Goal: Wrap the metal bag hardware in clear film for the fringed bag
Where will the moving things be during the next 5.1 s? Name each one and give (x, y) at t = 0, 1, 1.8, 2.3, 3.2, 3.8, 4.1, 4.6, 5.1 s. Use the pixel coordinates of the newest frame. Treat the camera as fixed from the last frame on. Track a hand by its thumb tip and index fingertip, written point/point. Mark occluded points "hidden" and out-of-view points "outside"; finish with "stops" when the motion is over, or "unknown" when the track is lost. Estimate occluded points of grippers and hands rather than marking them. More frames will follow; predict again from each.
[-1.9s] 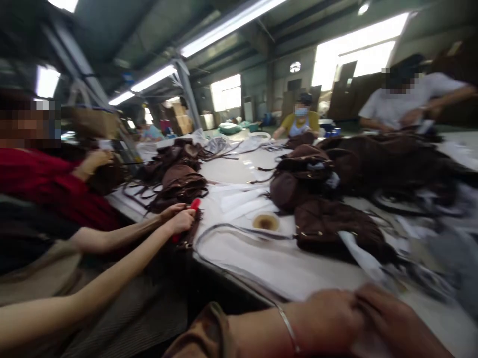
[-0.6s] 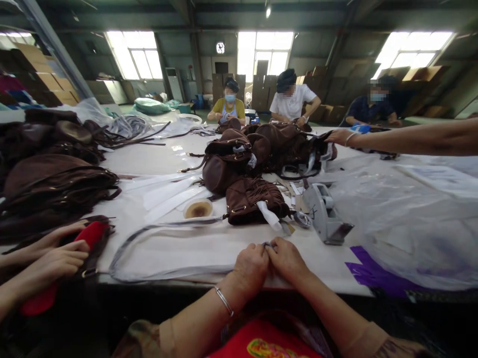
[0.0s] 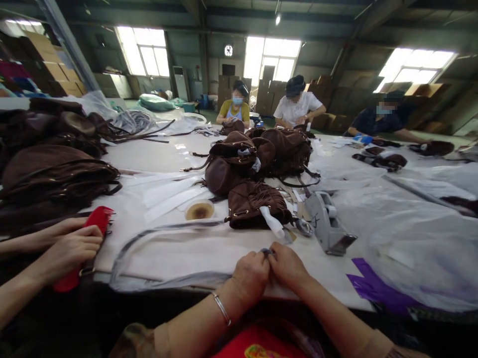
film-wrapped bag strap: (123, 278) (135, 294) (146, 294) (153, 298) (262, 250) (262, 254) (261, 248) (261, 254) (261, 254)
left hand: (264, 269)/(266, 268) (264, 266)/(266, 264) (259, 275)/(258, 274) (259, 275)/(259, 269) (263, 268)/(265, 266) (256, 271)/(260, 267) (260, 267)/(262, 262) (256, 269)/(258, 267) (254, 271)/(258, 268)

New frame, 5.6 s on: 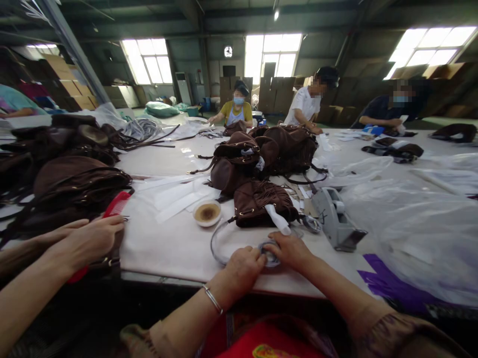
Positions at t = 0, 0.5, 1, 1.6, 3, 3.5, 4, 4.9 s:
film-wrapped bag strap: (270, 253) (267, 257) (263, 248) (263, 250) hidden hidden (266, 245) (253, 238)
small cardboard strip: hidden hidden hidden hidden hidden hidden (301, 211) (264, 248)
right hand: (267, 247)/(270, 246) (270, 252)/(271, 253) (271, 247)/(273, 249) (277, 248)/(272, 245) unknown

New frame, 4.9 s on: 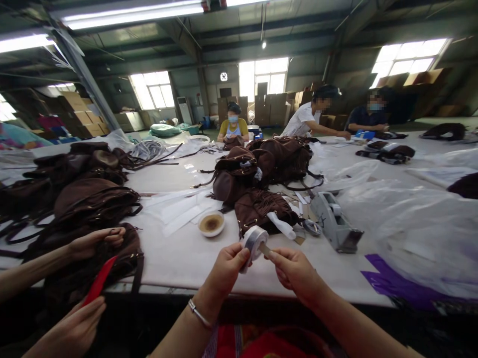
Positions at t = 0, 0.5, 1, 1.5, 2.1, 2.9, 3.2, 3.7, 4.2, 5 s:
film-wrapped bag strap: (255, 242) (262, 250) (264, 259) (265, 280) (271, 285) (268, 282) (271, 276) (280, 267) (288, 268) (283, 256)
small cardboard strip: (265, 250) (249, 244) (255, 249) (268, 266) hidden hidden hidden hidden hidden hidden
left hand: (251, 250)/(252, 258) (260, 263)/(254, 271) (265, 267)/(255, 277) (269, 289)/(267, 293) (274, 294)/(265, 300) (277, 293)/(272, 294) (273, 285)/(267, 294) (280, 273)/(269, 284) (292, 273)/(277, 285) (286, 268)/(285, 275)
right hand: (268, 253)/(265, 259) (264, 260)/(259, 263) (275, 280)/(263, 280) (269, 270)/(269, 275) (272, 279)/(275, 285) (272, 277)/(277, 287) (277, 289)/(275, 288) (288, 278)/(279, 273) (351, 213)/(356, 222) (359, 245)/(357, 249)

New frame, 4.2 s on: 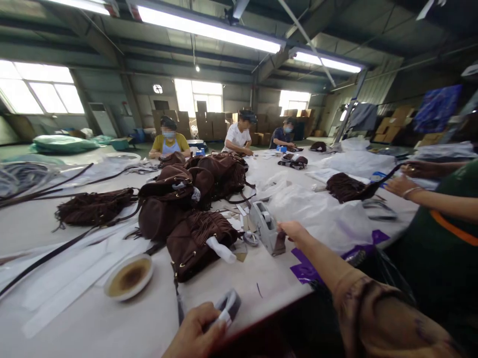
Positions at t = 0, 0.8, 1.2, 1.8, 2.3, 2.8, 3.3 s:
film-wrapped bag strap: (227, 308) (223, 293) (218, 297) (212, 297) (213, 296) (208, 292) (205, 292)
left hand: (230, 314)/(217, 338) (225, 309)/(227, 317) (222, 314)/(221, 318) (217, 319)/(217, 320) (216, 319)/(218, 323) (212, 313)/(211, 314) (209, 306)/(210, 317)
right hand: (276, 221)/(281, 228) (286, 248)/(286, 252) (233, 310)/(233, 323) (221, 312)/(227, 321) (221, 306)/(233, 319) (216, 312)/(220, 314) (210, 307)/(216, 316)

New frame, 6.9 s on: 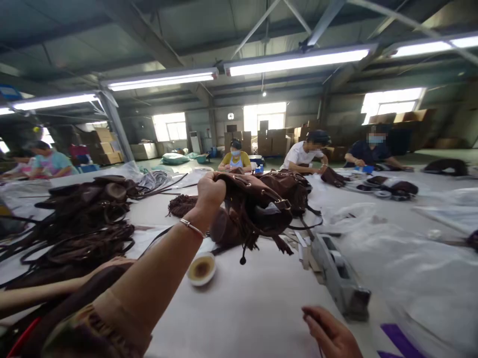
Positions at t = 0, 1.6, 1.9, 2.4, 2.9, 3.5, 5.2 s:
brown fringed bag: (255, 206) (269, 279) (275, 273) (269, 271) (270, 274) (268, 280) hidden
right hand: (314, 318)/(305, 307) (307, 347)/(291, 324) (338, 325)/(332, 297) outside/(331, 340) (337, 345)/(344, 322) outside unknown

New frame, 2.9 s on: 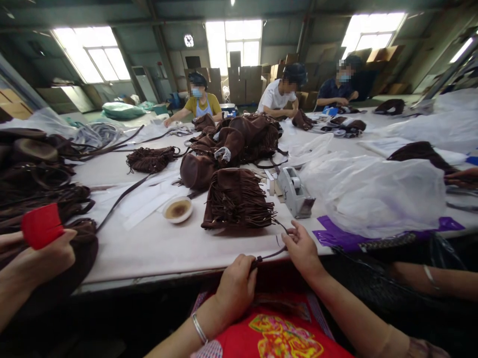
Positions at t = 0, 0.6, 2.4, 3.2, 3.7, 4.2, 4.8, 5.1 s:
brown fringed bag: (237, 200) (235, 205) hidden hidden (240, 201) (223, 203) stops
piece of clear film: hidden hidden hidden hidden (234, 246) (220, 263) (220, 258) (224, 256)
left hand: (254, 272)/(259, 262) (237, 267)/(236, 272) (371, 204)/(361, 195) (378, 193)/(369, 197) (212, 234)/(212, 239) (215, 249)/(218, 252) (218, 246)/(220, 256) (222, 247)/(225, 254)
right hand: (284, 233)/(290, 220) (248, 265)/(243, 267) unknown

